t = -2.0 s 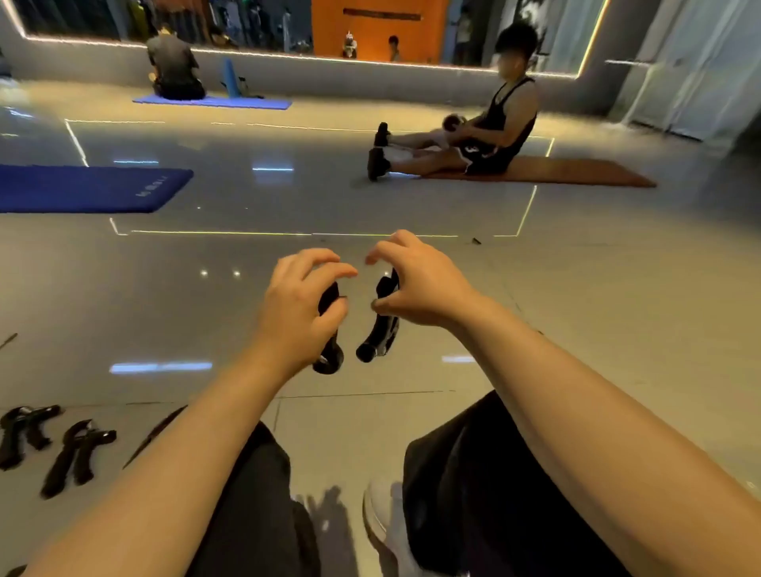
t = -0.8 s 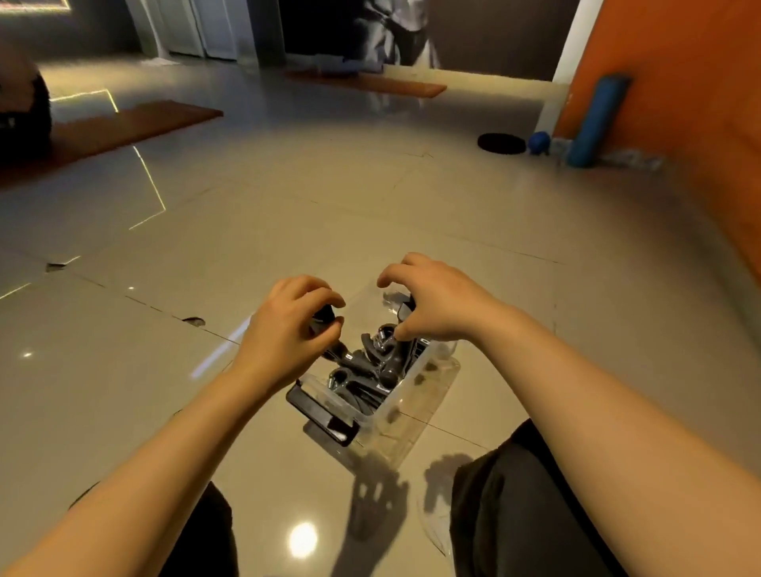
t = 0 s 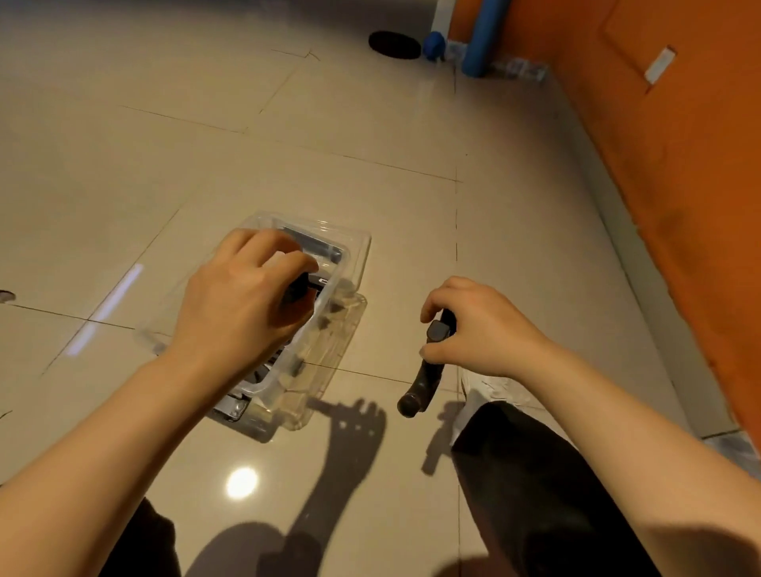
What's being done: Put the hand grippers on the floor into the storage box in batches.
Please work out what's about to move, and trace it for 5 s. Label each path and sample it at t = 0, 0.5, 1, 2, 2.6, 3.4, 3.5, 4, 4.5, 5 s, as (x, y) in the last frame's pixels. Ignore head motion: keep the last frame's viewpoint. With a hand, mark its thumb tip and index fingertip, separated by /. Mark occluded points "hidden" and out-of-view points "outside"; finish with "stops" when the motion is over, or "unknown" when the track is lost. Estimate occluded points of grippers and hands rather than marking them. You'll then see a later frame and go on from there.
black hand gripper: (300, 289) (236, 231) (200, 236) (272, 220) (267, 231) (264, 238) (260, 236) (280, 171) (324, 150) (278, 213)
black hand gripper: (429, 366) (332, 236) (251, 211) (281, 249) (291, 273) (293, 277) (293, 276) (302, 273) stops
left hand: (310, 304)/(305, 271) (264, 234)/(248, 224) (221, 222)/(184, 209) (291, 211)/(258, 219) (286, 227)/(258, 231) (282, 227)/(253, 235) (280, 224)/(249, 233) (274, 165)/(251, 169) (312, 138)/(297, 118) (267, 272)/(210, 286)
right hand: (418, 345)/(416, 317) (317, 219)/(311, 210) (231, 203)/(215, 186) (268, 232)/(261, 233) (310, 281)/(291, 285) (311, 291)/(298, 301) (311, 289)/(297, 301) (301, 169)/(255, 165) (329, 178)/(247, 133) (277, 228)/(231, 196)

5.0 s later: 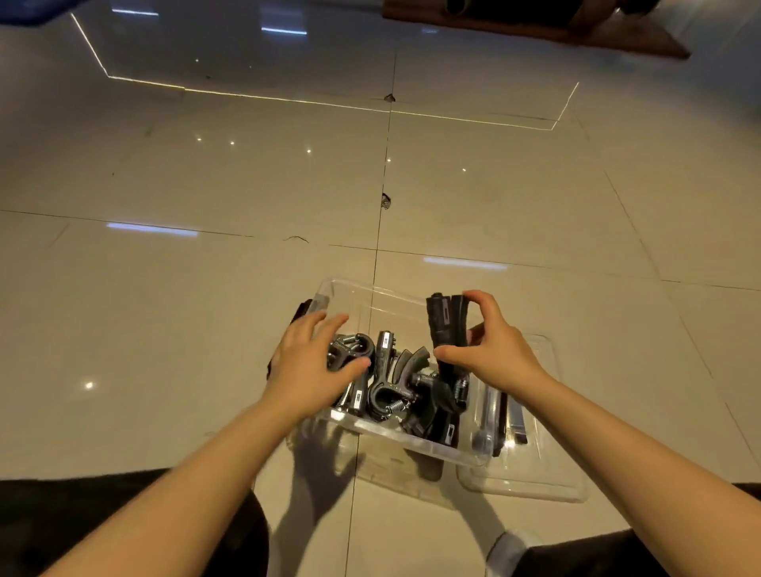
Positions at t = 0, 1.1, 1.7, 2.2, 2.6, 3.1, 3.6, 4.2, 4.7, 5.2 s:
black hand gripper: (449, 345) (403, 377) (393, 368) (390, 365) (386, 367) (389, 375) (389, 375) (389, 375) hidden hidden
left hand: (369, 357)/(346, 309) (340, 381)/(339, 356) (342, 382)/(340, 357) (342, 379)/(340, 357) (344, 379)/(340, 357) (347, 372)/(342, 348) (147, 426)/(160, 416) outside/(7, 439) unknown
right hand: (433, 350)/(457, 290) (371, 393)/(372, 350) (389, 390)/(380, 351) (387, 385)/(382, 346) (388, 388)/(377, 350) (446, 401)/(441, 356) (292, 449)/(277, 397) (117, 357)/(152, 278) outside outside

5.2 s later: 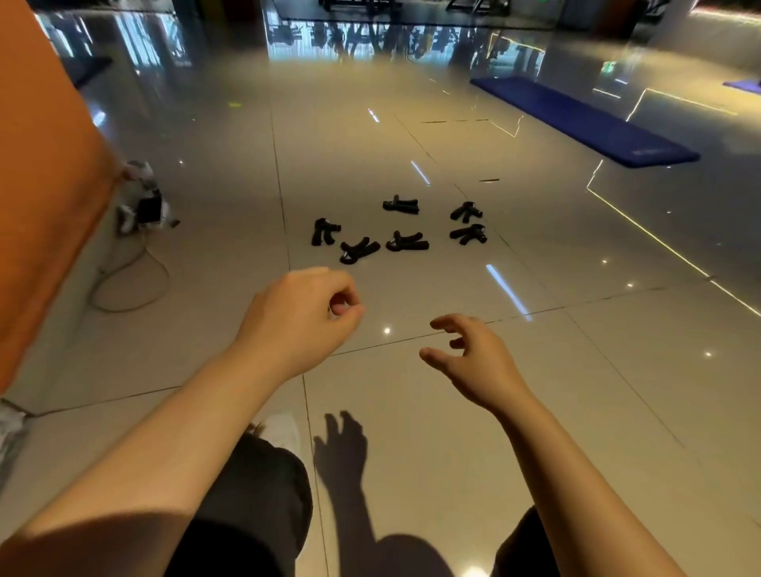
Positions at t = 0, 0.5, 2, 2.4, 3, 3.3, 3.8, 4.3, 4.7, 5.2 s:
black hand gripper: (325, 231) (325, 231) (325, 231) (325, 230) (326, 217) (324, 220) (325, 216) (325, 216) (324, 213) (329, 126)
black hand gripper: (359, 250) (359, 250) (359, 250) (354, 253) (358, 234) (355, 227) (351, 219) (351, 220) (352, 215) (350, 141)
left hand: (357, 301)/(355, 308) (311, 244)/(309, 252) (307, 219)/(324, 212) (318, 239)/(337, 233) (330, 223)/(331, 204) (329, 226)/(324, 203) (330, 219)/(328, 199) (331, 218)/(328, 200) (329, 217)/(329, 197) (330, 124)/(340, 100)
right hand: (419, 346)/(428, 317) (400, 289)/(402, 236) (360, 231)/(359, 217) (369, 247)/(359, 235) (356, 232)/(363, 228) (353, 222)/(356, 226) (345, 211)/(351, 213) (342, 217)/(351, 209) (341, 213)/(354, 203) (340, 140)/(351, 119)

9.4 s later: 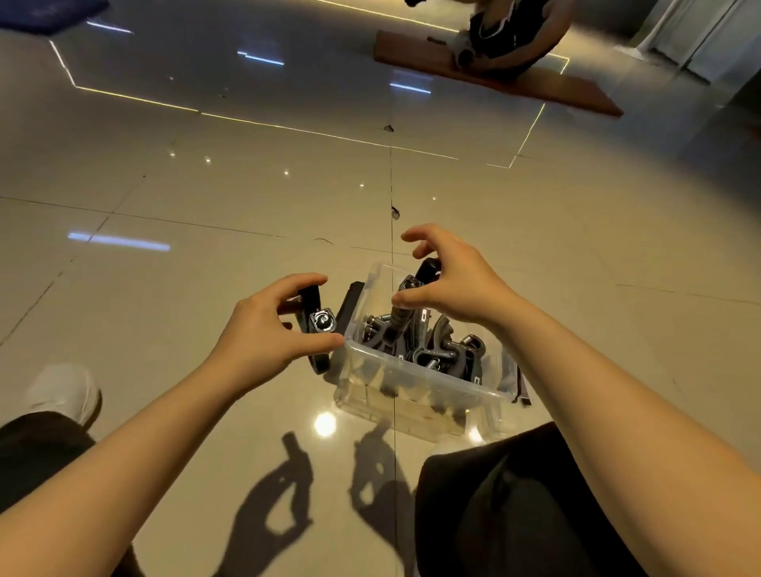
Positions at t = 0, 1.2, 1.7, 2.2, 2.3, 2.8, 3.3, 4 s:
black hand gripper: (316, 325) (388, 301) (386, 305) (382, 302) (375, 297) (388, 304) (426, 302) (469, 332)
black hand gripper: (413, 297) (420, 303) (400, 328) (397, 327) (393, 331) (399, 326) stops
left hand: (343, 339)/(330, 274) (391, 305)/(363, 279) (385, 315)/(360, 284) (383, 311)/(352, 282) (376, 307)/(346, 276) (395, 322)/(375, 283) (394, 296)/(371, 272) (364, 362)/(353, 333)
right hand: (391, 296)/(399, 231) (417, 322)/(394, 277) (398, 350)/(371, 307) (406, 344)/(378, 309) (409, 354)/(374, 333) (410, 332)/(402, 306) (423, 331)/(418, 290) (461, 348)/(461, 317)

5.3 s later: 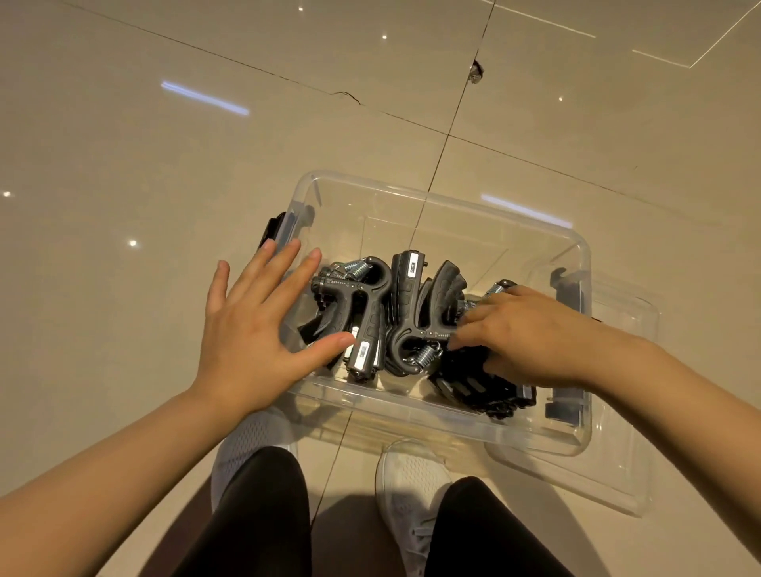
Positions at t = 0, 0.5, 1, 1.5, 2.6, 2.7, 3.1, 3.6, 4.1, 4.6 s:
black hand gripper: (485, 351) (470, 316) (470, 316) (470, 316) (470, 316) (470, 316) (470, 316) (470, 316) hidden hidden
left hand: (351, 329)/(321, 249) (341, 319)/(314, 246) (340, 315)/(315, 248) (339, 309)/(317, 248) (340, 317)/(321, 264) (332, 314)/(319, 263) (318, 310)/(318, 263) (324, 321)/(327, 279) unknown
right hand: (478, 360)/(433, 338) (362, 351)/(322, 303) (325, 329)/(311, 259) (332, 328)/(312, 263) (445, 379)/(447, 287) (432, 378)/(432, 284) (374, 353)/(347, 344) (416, 342)/(374, 306) unknown

